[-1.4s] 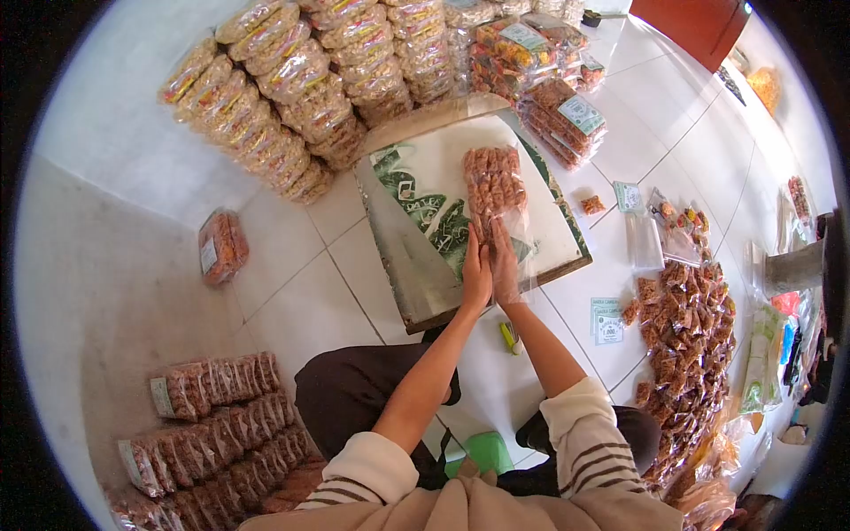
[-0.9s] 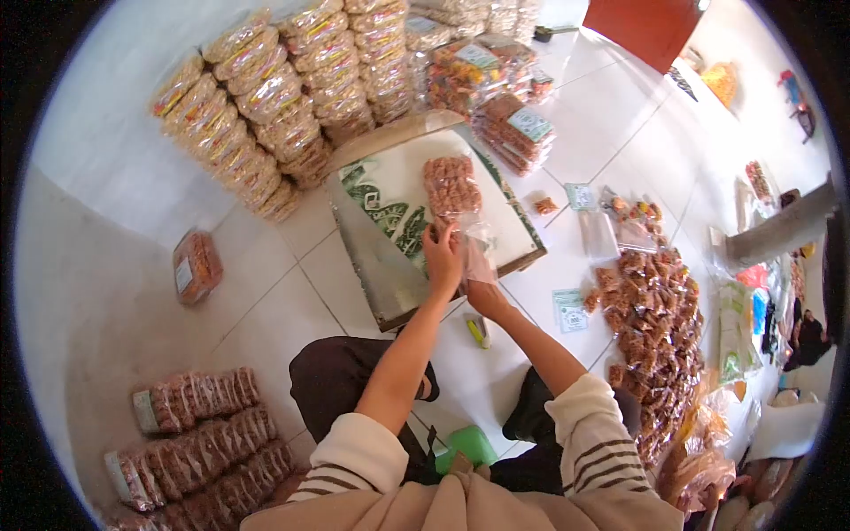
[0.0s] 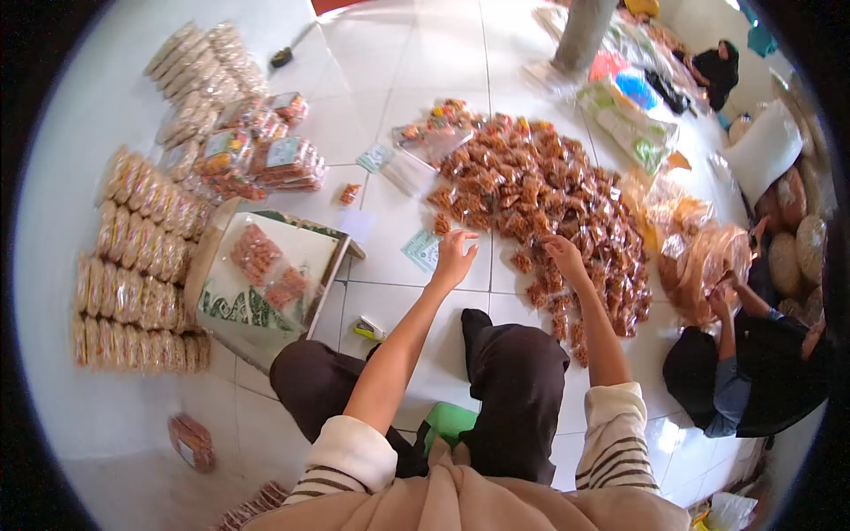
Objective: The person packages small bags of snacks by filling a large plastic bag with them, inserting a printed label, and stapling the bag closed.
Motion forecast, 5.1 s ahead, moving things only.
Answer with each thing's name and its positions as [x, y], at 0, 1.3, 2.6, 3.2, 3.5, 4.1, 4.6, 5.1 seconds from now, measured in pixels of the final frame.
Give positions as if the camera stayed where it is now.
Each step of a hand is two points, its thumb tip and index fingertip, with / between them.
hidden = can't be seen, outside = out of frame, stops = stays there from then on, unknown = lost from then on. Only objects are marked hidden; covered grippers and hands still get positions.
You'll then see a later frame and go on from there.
handful of small brown snack packets: hidden [444, 185] [345, 302] [314, 312] [314, 311] [297, 296] [287, 291] [287, 289]
left hand: [477, 249]/[475, 236] [419, 185]/[420, 188] [299, 331]/[266, 327] [288, 304]/[277, 290] [272, 306]/[267, 290] [257, 297]/[263, 292] [266, 299]/[269, 296] [264, 295]/[278, 293]
right hand: [544, 244]/[543, 238] [447, 168]/[464, 142] [328, 317]/[335, 297] [304, 318]/[303, 306] [304, 319]/[305, 302] [287, 317]/[286, 297] [276, 306]/[272, 289] [276, 312]/[276, 294]

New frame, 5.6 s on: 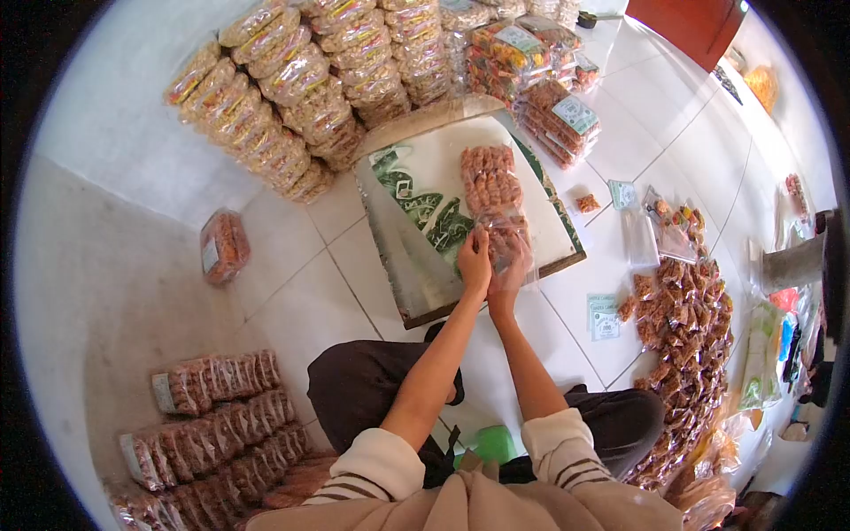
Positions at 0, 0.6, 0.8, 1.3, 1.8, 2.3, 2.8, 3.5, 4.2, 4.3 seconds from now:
small bunch of brown snack packets: [627, 309] [627, 309] [627, 309] [627, 309] [630, 308] [647, 264] [564, 299] [525, 277] [525, 240] [526, 239]
left hand: [485, 230]/[475, 231] [496, 234]/[472, 228] [531, 252]/[509, 231] [633, 333]/[634, 314] [630, 313]/[624, 297] [651, 265]/[641, 240] [521, 283]/[501, 251] [525, 273]/[531, 250] [514, 212]/[516, 209] [515, 213]/[517, 208]
right hand: [491, 250]/[513, 234] [502, 283]/[515, 252] [536, 318]/[536, 300] [649, 349]/[647, 343] [640, 310]/[638, 309] [657, 268]/[652, 262] [563, 308]/[564, 299] [523, 280]/[522, 269] [519, 251]/[525, 233] [518, 247]/[524, 227]

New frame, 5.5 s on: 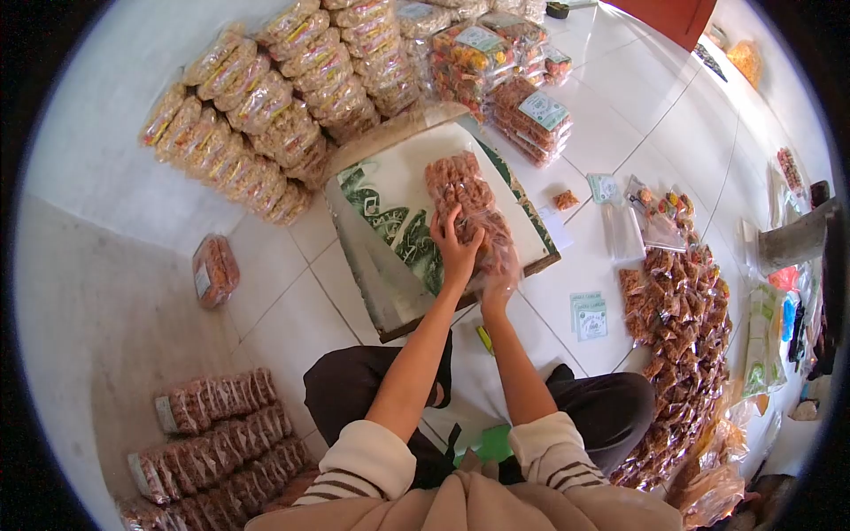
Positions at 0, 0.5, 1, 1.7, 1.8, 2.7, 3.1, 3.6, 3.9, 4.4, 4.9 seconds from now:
small bunch of brown snack packets: [495, 248] [494, 236] [496, 230] hidden hidden hidden hidden hidden hidden hidden hidden
left hand: [485, 230]/[460, 207] [485, 230]/[471, 206] [485, 227]/[472, 205] [481, 220]/[452, 200] [471, 219]/[438, 208] [485, 221]/[444, 203] [485, 220]/[473, 196] [484, 218]/[482, 201] [459, 225]/[443, 215] [476, 238]/[456, 223] [480, 239]/[472, 221]
right hand: [497, 256]/[504, 245] [504, 250]/[509, 231] [503, 233]/[504, 226] [495, 252]/[504, 237] [494, 264]/[502, 245] [505, 245]/[510, 223] [502, 242]/[507, 233] [505, 238]/[506, 229] [493, 253]/[503, 238] [487, 252]/[500, 229] [489, 244]/[499, 225]

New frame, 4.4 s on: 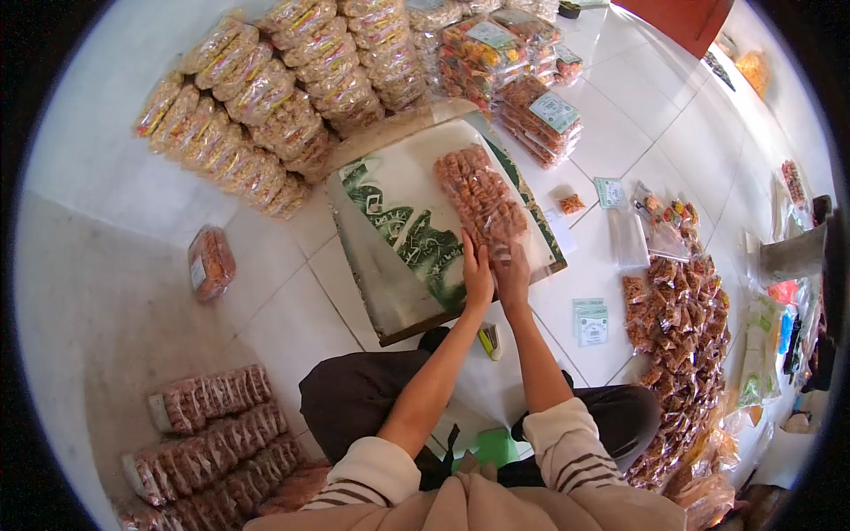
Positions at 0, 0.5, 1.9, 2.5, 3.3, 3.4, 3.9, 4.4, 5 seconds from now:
left hand: [483, 243]/[462, 226] [487, 244]/[479, 225] [512, 208]/[520, 195] [507, 214]/[521, 202] [497, 217]/[510, 200] [498, 221]/[511, 204] [477, 272]/[465, 256] [490, 265]/[487, 253] [575, 320]/[580, 313]
right hand: [493, 257]/[507, 234] [495, 250]/[507, 230] [514, 242]/[523, 224] [512, 248]/[530, 228] [487, 259]/[496, 239] [485, 252]/[495, 233] [493, 282]/[494, 263] [546, 314]/[542, 304] [596, 340]/[614, 333]

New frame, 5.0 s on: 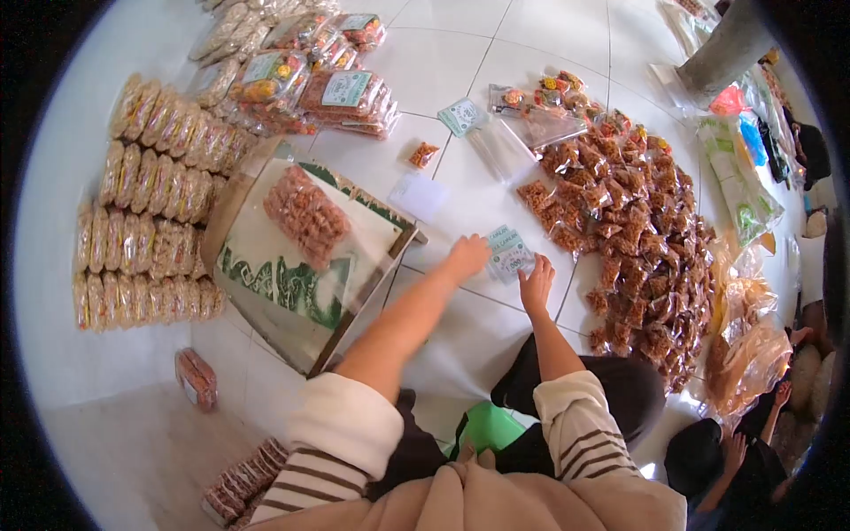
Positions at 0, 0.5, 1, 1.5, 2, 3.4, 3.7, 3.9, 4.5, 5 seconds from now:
large clear plastic bag of snack packets: [308, 219] [308, 219] [308, 219] [308, 219] [308, 219] [315, 218] [316, 217] [317, 216] [322, 207] [321, 207]
green and white printed label: [513, 259] [506, 255] [487, 232] [265, 264] [290, 232] [366, 273] [350, 258] [347, 260] [337, 239] [328, 244]
left hand: [478, 265]/[482, 255] [488, 260]/[488, 235] [482, 215]/[464, 207] [264, 289]/[257, 282] [309, 270]/[305, 257] [345, 311]/[335, 314] [347, 312]/[337, 316] [346, 313]/[337, 314] [309, 251]/[294, 233] [290, 221]/[283, 205]
right hand: [519, 271]/[535, 252] [517, 258]/[525, 250] [515, 219]/[519, 211] [301, 319]/[296, 292] [312, 245]/[314, 238] [376, 293]/[374, 288] [359, 272]/[359, 274] [358, 274]/[359, 279] [347, 253]/[351, 247] [361, 279]/[336, 256]

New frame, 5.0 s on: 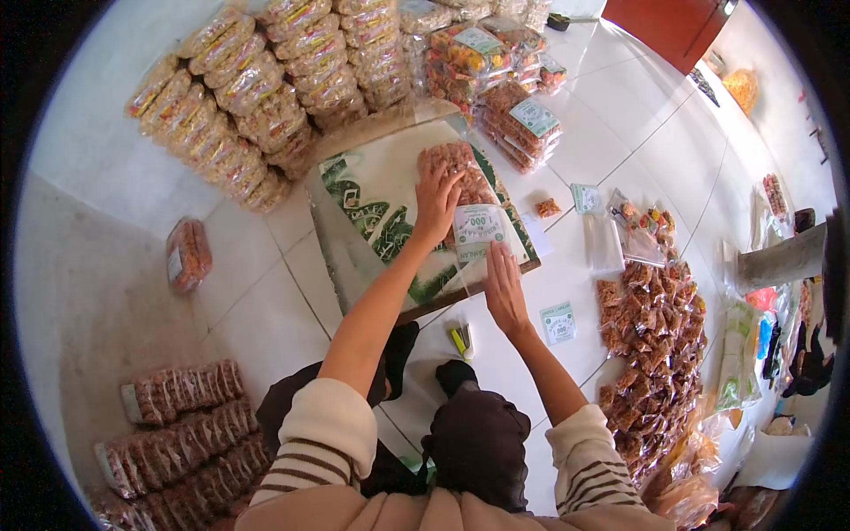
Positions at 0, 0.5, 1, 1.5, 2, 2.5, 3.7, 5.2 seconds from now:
large clear plastic bag of snack packets: [461, 192] [461, 192] [459, 191] [459, 191] [456, 173] [454, 223] [439, 214] [442, 222]
green and white printed label: [479, 231] [471, 206] [468, 194] [466, 195] hidden hidden hidden hidden
left hand: [459, 188]/[463, 171] [455, 178]/[460, 162] [446, 176]/[449, 161] [450, 249]/[438, 228] [445, 247]/[416, 186] [436, 276]/[422, 215] [407, 264]/[388, 209] [430, 191]/[428, 191]
right hand: [490, 279]/[490, 247] [457, 247]/[466, 205] [459, 245]/[460, 206] [518, 282]/[536, 276] [500, 163]/[497, 163] [504, 138]/[500, 159] [408, 211]/[392, 195] [464, 187]/[459, 192]

